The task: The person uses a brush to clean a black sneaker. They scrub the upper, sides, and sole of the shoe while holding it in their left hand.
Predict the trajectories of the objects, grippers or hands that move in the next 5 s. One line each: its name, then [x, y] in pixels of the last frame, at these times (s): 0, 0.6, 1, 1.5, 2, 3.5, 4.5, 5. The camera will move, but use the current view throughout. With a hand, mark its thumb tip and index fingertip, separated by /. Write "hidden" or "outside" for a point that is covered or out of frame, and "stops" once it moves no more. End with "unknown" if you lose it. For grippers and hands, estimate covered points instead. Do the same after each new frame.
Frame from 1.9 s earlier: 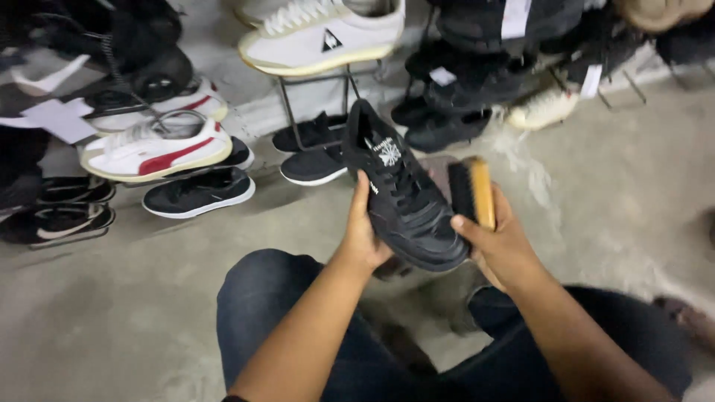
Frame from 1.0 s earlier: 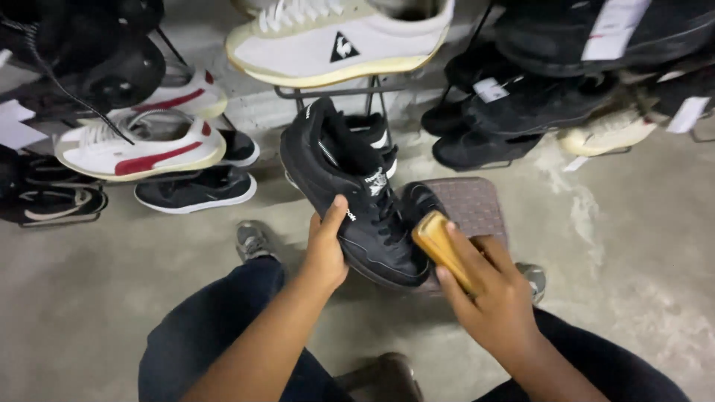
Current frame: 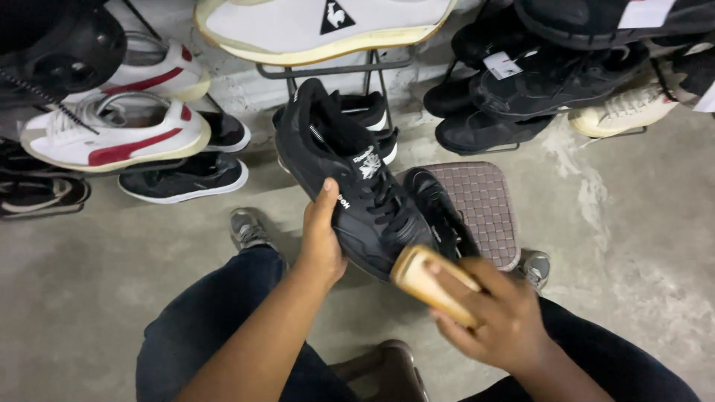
black Reebok sneaker: [352, 188] [353, 192] [348, 196] [365, 207] [364, 205] [371, 204] [387, 223] [367, 193]
wooden shoe brush: [433, 284] [432, 274] [461, 248] [467, 265] [423, 282] [465, 307] [474, 271] [438, 286]
left hand: [328, 184]/[350, 166] [342, 191]/[349, 173] [321, 184]/[338, 173] [318, 179]/[361, 165] [316, 191]/[369, 176] [325, 182]/[371, 167] [350, 183]/[407, 190] [360, 191]/[368, 174]
right hand: [436, 309]/[437, 268] [430, 298]/[433, 260] [456, 267]/[473, 226] [467, 284]/[490, 242] [417, 307]/[429, 280] [467, 331]/[486, 300] [477, 295]/[496, 242] [441, 303]/[438, 270]

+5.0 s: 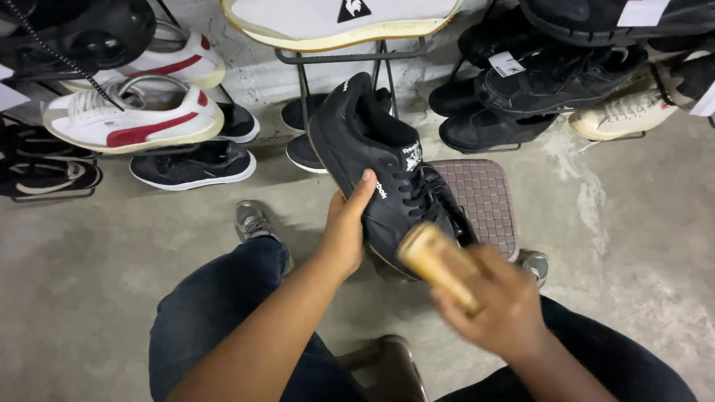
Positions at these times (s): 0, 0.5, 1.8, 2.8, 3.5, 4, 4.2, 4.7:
black Reebok sneaker: [374, 179] [401, 204] [407, 243] [415, 226] [415, 231] [412, 223] [408, 234] [407, 218]
wooden shoe brush: [440, 266] [453, 298] [492, 240] [480, 232] [474, 244] [484, 229] [468, 252] [441, 273]
left hand: [369, 174]/[375, 161] [363, 165]/[395, 165] [406, 171]/[426, 198] [435, 199]/[418, 211] [398, 188]/[427, 212] [388, 177]/[415, 187] [392, 179]/[420, 197] [395, 178]/[424, 197]
right hand: [443, 283]/[441, 250] [459, 325]/[454, 283] [492, 267]/[509, 218] [473, 251]/[485, 215] [473, 273]/[489, 227] [485, 258]/[505, 208] [471, 279]/[480, 242] [442, 295]/[437, 263]

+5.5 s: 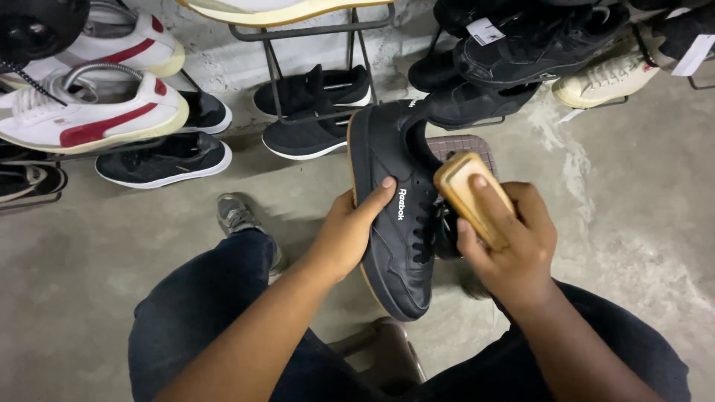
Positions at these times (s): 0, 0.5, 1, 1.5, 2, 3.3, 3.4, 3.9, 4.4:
black Reebok sneaker: [397, 210] [387, 203] [369, 192] [362, 182] [420, 213] [412, 251] [412, 250] [401, 247] [410, 252]
wooden shoe brush: [474, 199] [451, 224] [440, 290] [454, 222] [514, 212] [466, 212] [462, 212] [467, 215] [453, 225]
left hand: [400, 174]/[398, 193] [370, 153]/[391, 165] [322, 150]/[362, 155] [324, 166]/[362, 167] [378, 207]/[437, 254] [421, 204]/[438, 188] [419, 188]/[441, 181] [391, 186]/[419, 191] [412, 205]/[435, 189]
right hand: [466, 213]/[479, 175] [456, 243]/[453, 204] [448, 324]/[452, 287] [453, 242]/[473, 210] [437, 228]/[474, 175] [466, 236]/[481, 171] [456, 235]/[473, 176] [456, 235]/[483, 181] [446, 251]/[472, 197]

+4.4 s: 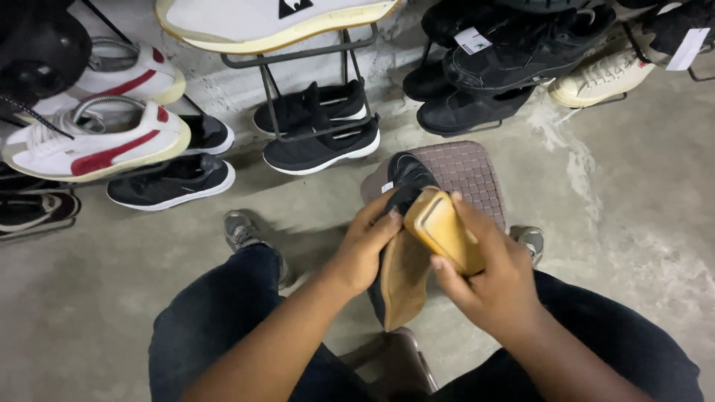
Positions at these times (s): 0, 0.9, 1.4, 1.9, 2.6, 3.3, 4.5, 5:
black Reebok sneaker: [402, 259] [400, 255] [402, 251] [396, 250] [391, 242] [392, 240] [376, 228] [376, 230]
wooden shoe brush: [444, 231] [423, 239] [454, 214] [433, 227] [440, 214] [440, 216] [409, 244] [417, 227]
left hand: [401, 213]/[425, 196] [369, 189]/[414, 193] [395, 204]/[415, 192] [375, 189]/[396, 206] [356, 183]/[393, 184] [352, 181]/[395, 176] [341, 164]/[378, 164] [326, 171]/[382, 166]
right hand: [439, 256]/[460, 202] [418, 271]/[437, 211] [447, 238]/[472, 182] [434, 252]/[453, 199] [441, 238]/[458, 186] [438, 238]/[456, 187] [412, 272]/[419, 215] [421, 248]/[433, 199]

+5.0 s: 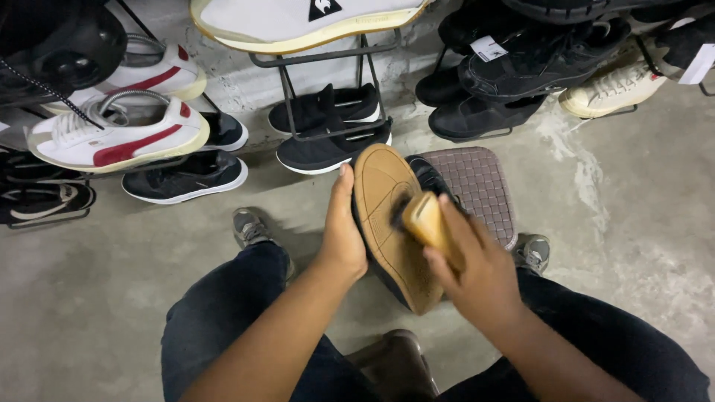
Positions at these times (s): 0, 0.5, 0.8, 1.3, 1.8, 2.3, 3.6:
black Reebok sneaker: [391, 229] [386, 223] [383, 224] [380, 218] [382, 233] [403, 231] [386, 212]
wooden shoe brush: [430, 228] [426, 249] [433, 230] [407, 263] [441, 229] [449, 218] [433, 232]
left hand: [345, 169]/[398, 167] [338, 163]/[392, 160] [327, 159]/[385, 159] [329, 153]/[375, 149] [324, 145]/[369, 145] [367, 161]/[377, 158] [348, 166]/[361, 142]
right hand: [434, 249]/[447, 200] [423, 273]/[430, 249] [434, 251]/[436, 224] [409, 283]/[405, 262] [408, 270]/[433, 198] [443, 238]/[464, 193] [434, 251]/[432, 218]

